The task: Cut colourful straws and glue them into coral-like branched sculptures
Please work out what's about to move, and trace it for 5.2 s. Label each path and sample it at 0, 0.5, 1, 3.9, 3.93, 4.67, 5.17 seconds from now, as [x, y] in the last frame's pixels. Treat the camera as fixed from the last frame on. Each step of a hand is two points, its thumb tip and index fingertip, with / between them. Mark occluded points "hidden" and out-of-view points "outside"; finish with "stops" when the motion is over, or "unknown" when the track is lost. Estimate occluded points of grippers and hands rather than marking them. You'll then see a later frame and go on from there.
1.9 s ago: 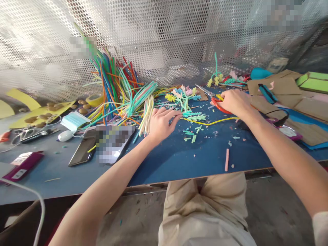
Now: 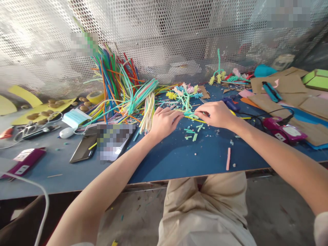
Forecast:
right hand: [197, 113]/[196, 116] [203, 105]/[199, 107] [212, 96]/[203, 97] outside/[272, 113] [274, 78]/[252, 104] [219, 113]/[224, 112] [221, 114]/[223, 108]

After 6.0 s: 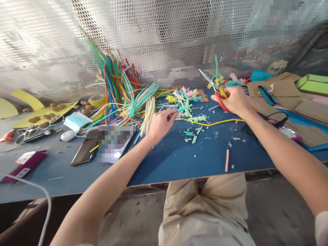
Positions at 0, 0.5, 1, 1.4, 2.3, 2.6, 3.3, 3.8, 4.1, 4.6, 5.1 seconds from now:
scissors with red and yellow handles: [216, 92] [199, 110] [197, 112] [194, 114] [210, 105] [208, 112] stops
short teal pipe cleaner piece: [181, 109] [176, 105] [175, 106] [177, 108] [182, 112] [185, 115] [183, 114] [180, 120] [179, 120] [194, 102] [179, 123]
left hand: [177, 114]/[177, 113] [171, 110]/[169, 109] [170, 110]/[169, 109] [171, 111]/[170, 110] [176, 114]/[176, 113] [179, 117]/[180, 116] [181, 117]/[181, 110] [193, 134]/[191, 134] [193, 137]/[193, 138] [194, 139]/[195, 138] [195, 143]/[195, 143]
right hand: [213, 97]/[220, 101] [194, 117]/[205, 111] [191, 119]/[202, 113] [189, 121]/[203, 118] [209, 109]/[218, 109] [208, 110]/[211, 108] [199, 111]/[199, 115] [189, 120]/[187, 122] [186, 119]/[184, 120] [200, 105]/[199, 107] [185, 122]/[184, 123]

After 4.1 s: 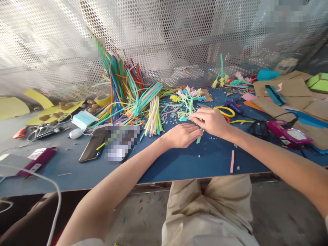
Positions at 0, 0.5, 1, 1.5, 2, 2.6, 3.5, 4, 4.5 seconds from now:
short teal pipe cleaner piece: [183, 119] [199, 101] [184, 122] [224, 85] [199, 106] [194, 115] stops
left hand: [198, 136]/[198, 138] [199, 139]/[199, 138] [200, 143]/[200, 142] [198, 137]/[194, 139] [189, 118]/[190, 108] [187, 118]/[188, 115] [189, 118]/[189, 116] [187, 118]/[189, 116] [188, 120]/[191, 118]
right hand: [191, 119]/[189, 119] [206, 105]/[204, 107] [190, 121]/[188, 122] [228, 87]/[226, 92] [207, 107]/[205, 110] [199, 117]/[198, 116] stops

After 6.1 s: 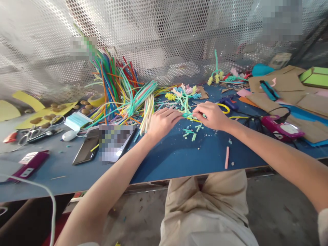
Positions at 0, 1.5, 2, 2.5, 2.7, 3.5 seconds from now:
short teal pipe cleaner piece: [186, 115] [189, 117] [191, 119] [191, 122] [192, 124] [191, 118]
left hand: [182, 118]/[181, 116] [182, 118]/[183, 117] [184, 121]/[185, 119] [187, 124]/[186, 121] [186, 125]/[187, 121] [179, 121]/[182, 120]
right hand: [194, 115]/[195, 117] [215, 104]/[215, 105] [192, 132]/[194, 132] [197, 121]/[197, 121] [194, 122]/[195, 119] [192, 113]/[193, 107]

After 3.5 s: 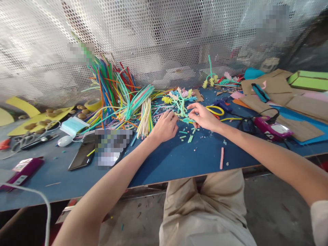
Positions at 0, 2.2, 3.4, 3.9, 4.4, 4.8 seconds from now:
light-coloured smartphone: [112, 147] [83, 151] stops
short teal pipe cleaner piece: [187, 120] [199, 106] [199, 107] [195, 110] [189, 119] [186, 123]
left hand: [175, 124]/[178, 122] [107, 132]/[88, 137] [109, 134]/[89, 138] [147, 94]/[145, 95] [182, 123]/[183, 119] [179, 128]/[183, 125]
right hand: [188, 116]/[188, 110] [198, 103]/[203, 102] [196, 104]/[202, 102] [194, 104]/[199, 102] [187, 111]/[190, 109] [183, 118]/[186, 113]

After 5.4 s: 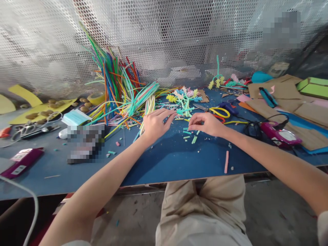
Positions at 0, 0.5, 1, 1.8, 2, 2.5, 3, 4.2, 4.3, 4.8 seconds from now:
scissors with red and yellow handles: [213, 112] [213, 112] [213, 112] [216, 94] [211, 100] [199, 110] [199, 112] [197, 114] [198, 114] [208, 103]
short teal pipe cleaner piece: [179, 113] [181, 113] [181, 113] [179, 110] [177, 109] [172, 102] [173, 103] [175, 105] [175, 105] [179, 108]
left hand: [175, 115]/[176, 114] [176, 115]/[176, 113] [176, 115]/[176, 113] [174, 113]/[174, 111] [172, 112]/[173, 110] [167, 105]/[167, 105] [167, 106]/[169, 109] [171, 108]/[171, 110] [171, 108]/[171, 110] [173, 111]/[174, 110]
right hand: [189, 127]/[190, 127] [221, 99]/[221, 97] [221, 105]/[228, 106] [213, 103]/[223, 104] [204, 110]/[215, 105] [195, 120]/[206, 113] [195, 121]/[206, 115] [193, 120]/[205, 118] [194, 120]/[206, 118] [201, 110]/[217, 111]

